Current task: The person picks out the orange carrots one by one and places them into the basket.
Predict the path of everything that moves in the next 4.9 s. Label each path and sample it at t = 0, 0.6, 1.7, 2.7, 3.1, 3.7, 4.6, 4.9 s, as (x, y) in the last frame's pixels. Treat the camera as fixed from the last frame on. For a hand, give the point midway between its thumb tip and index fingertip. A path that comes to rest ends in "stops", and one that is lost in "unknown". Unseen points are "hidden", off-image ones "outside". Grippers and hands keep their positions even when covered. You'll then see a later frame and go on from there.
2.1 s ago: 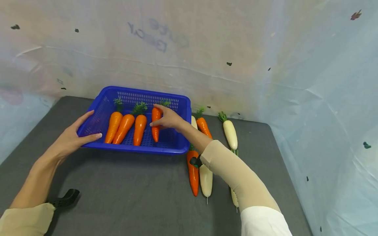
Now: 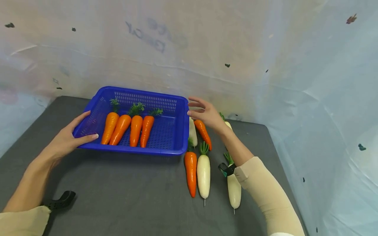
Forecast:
orange carrot: (203, 133) (203, 133) (204, 133) (205, 126) (202, 119) (180, 118) (158, 129) (157, 130)
right hand: (186, 105) (200, 115) (197, 124) (202, 117) (198, 108) (174, 109) (152, 122) (151, 123)

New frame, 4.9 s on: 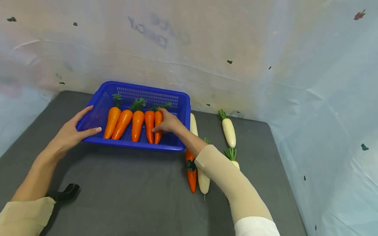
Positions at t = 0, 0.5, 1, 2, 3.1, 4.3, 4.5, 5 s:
orange carrot: (191, 170) (191, 170) (191, 170) (191, 170) (191, 172) (194, 162) (199, 156) (201, 134)
right hand: (152, 119) (152, 118) (160, 112) (187, 140) (185, 163) (191, 151) (195, 145) (197, 124)

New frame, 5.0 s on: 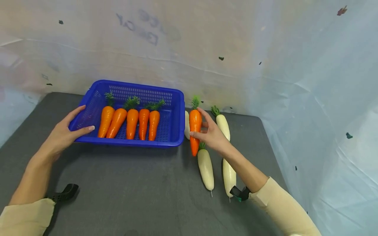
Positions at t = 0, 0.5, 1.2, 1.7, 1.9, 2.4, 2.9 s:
orange carrot: (195, 130) (179, 120) (163, 117) (160, 120) (161, 121) (163, 123) (165, 126)
right hand: (190, 120) (174, 110) (159, 109) (157, 113) (159, 114) (161, 111) (165, 100)

